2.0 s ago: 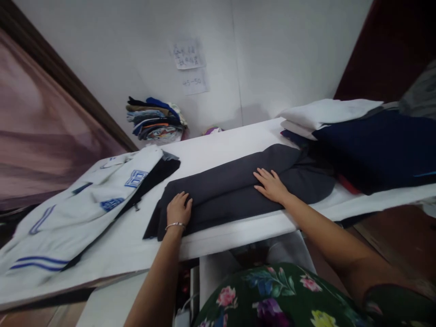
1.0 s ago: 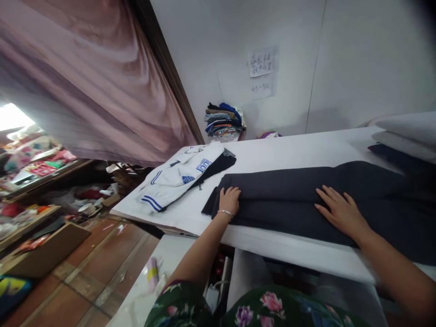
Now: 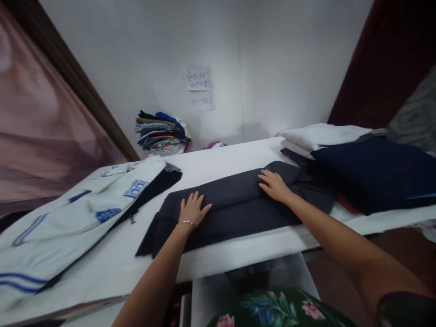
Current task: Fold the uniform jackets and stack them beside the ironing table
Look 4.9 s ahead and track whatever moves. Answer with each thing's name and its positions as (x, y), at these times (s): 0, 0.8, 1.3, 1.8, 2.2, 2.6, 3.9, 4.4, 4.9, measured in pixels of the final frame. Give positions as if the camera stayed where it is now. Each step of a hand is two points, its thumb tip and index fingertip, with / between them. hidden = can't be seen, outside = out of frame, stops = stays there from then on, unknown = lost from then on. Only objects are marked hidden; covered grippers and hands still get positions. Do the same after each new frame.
dark gray uniform jacket: (235, 205) (238, 207) (235, 210) (238, 208) (241, 208) (246, 208) (247, 211) (247, 211) (243, 205)
left hand: (209, 205)/(204, 196) (208, 207)/(203, 198) (208, 207)/(203, 197) (208, 207)/(203, 198) (227, 179)/(224, 178) (241, 176)/(239, 180) (236, 177)/(233, 180) (249, 179)/(247, 174) (251, 184)/(249, 179)
right hand: (262, 184)/(257, 177) (281, 161)/(285, 162) (281, 172)/(281, 170) (284, 172)/(280, 171) (285, 174)/(281, 172) (286, 171)/(282, 170) (281, 171)/(286, 171) (279, 172)/(277, 165) (258, 178)/(256, 174)

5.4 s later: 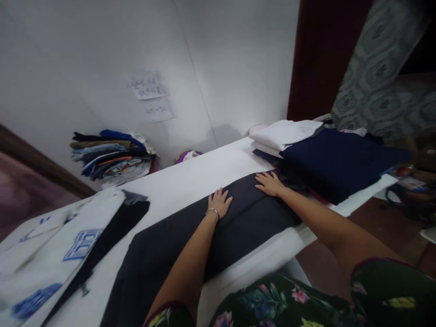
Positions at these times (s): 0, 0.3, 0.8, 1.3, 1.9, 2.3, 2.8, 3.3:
dark gray uniform jacket: (232, 227) (236, 223) (234, 221) (235, 220) (235, 220) (238, 221) (242, 217) (242, 215)
left hand: (231, 198)/(228, 191) (217, 212)/(211, 205) (153, 248)/(140, 247) (150, 244)/(133, 248) (158, 254)/(133, 240) (144, 247)/(138, 251) (157, 258)/(140, 249) (144, 247)/(126, 226)
right hand: (256, 186)/(254, 179) (257, 186)/(256, 182) (234, 213)/(229, 204) (235, 213)/(230, 204) (233, 212)/(228, 203) (220, 234)/(213, 222) (212, 243)/(205, 228) (200, 252)/(193, 229)

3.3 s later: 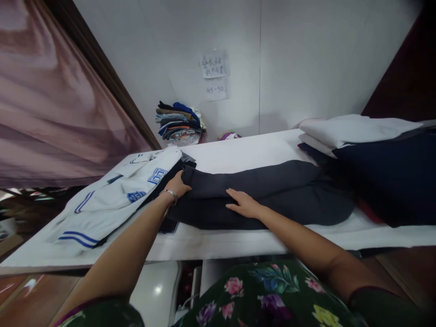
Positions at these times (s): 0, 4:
dark gray uniform jacket: (269, 195) (303, 190)
left hand: (191, 188)/(182, 171) (272, 165)/(257, 161)
right hand: (227, 207)/(225, 190) (304, 197)/(297, 182)

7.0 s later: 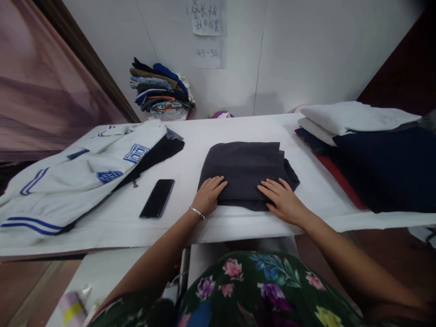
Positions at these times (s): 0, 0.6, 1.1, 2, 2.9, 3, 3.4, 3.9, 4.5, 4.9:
dark gray uniform jacket: (247, 174) (247, 174) (245, 174) (244, 177) (245, 180) (245, 180) (248, 181) (251, 185) (250, 181) (247, 180)
left hand: (212, 198)/(227, 183) (210, 200)/(220, 185) (209, 198)/(219, 189) (218, 139)/(220, 143) (236, 142)/(232, 147) (245, 141)/(241, 146) (255, 145)/(246, 150) (251, 147)/(245, 152) (238, 158)/(233, 152) (237, 157)/(232, 150)
right hand: (270, 201)/(258, 187) (275, 200)/(261, 190) (269, 206)/(258, 197) (262, 148)/(263, 148) (265, 152)/(267, 155) (265, 151)/(267, 154) (266, 149)/(265, 147) (263, 152)/(262, 156) (256, 150)/(255, 146) (243, 164)/(243, 156)

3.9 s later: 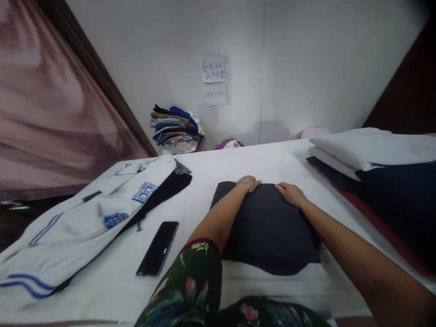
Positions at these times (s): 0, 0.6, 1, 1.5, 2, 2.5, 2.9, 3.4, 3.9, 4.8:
dark gray uniform jacket: (266, 225) (264, 222) (260, 221) (260, 222) (253, 221) (251, 219) (255, 218) (253, 219) (258, 218) (272, 225)
left hand: (261, 181)/(255, 185) (248, 195)/(242, 186) (247, 193)/(241, 185) (239, 203)/(232, 193) (238, 202)/(232, 192) (238, 201)/(232, 191) (238, 201)/(232, 191) (218, 204)/(210, 201) (224, 209)/(221, 213) (259, 215)/(248, 199)
right hand: (275, 186)/(275, 190) (267, 186)/(266, 180) (254, 203)/(254, 191) (257, 202)/(257, 191) (271, 197)/(272, 185) (266, 207)/(267, 193) (293, 220)/(294, 205) (325, 238)/(327, 221) (310, 228)/(317, 207) unknown

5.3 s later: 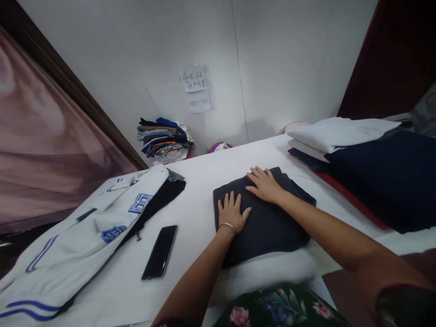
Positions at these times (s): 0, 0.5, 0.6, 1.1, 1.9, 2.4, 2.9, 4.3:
dark gray uniform jacket: (262, 215) (261, 217) (262, 217) (262, 221) (263, 217) (261, 217) (260, 214) (298, 194)
left hand: (250, 208)/(240, 194) (235, 186)/(230, 181) (235, 184)/(230, 183) (234, 184)/(231, 191) (247, 192)/(241, 185) (230, 195)/(225, 189) (222, 211)/(220, 212) (245, 189)/(243, 186)
right hand: (248, 188)/(247, 175) (245, 183)/(246, 179) (244, 182)/(247, 181) (245, 180)/(254, 182) (251, 185)/(251, 178) (270, 188)/(269, 179) unknown

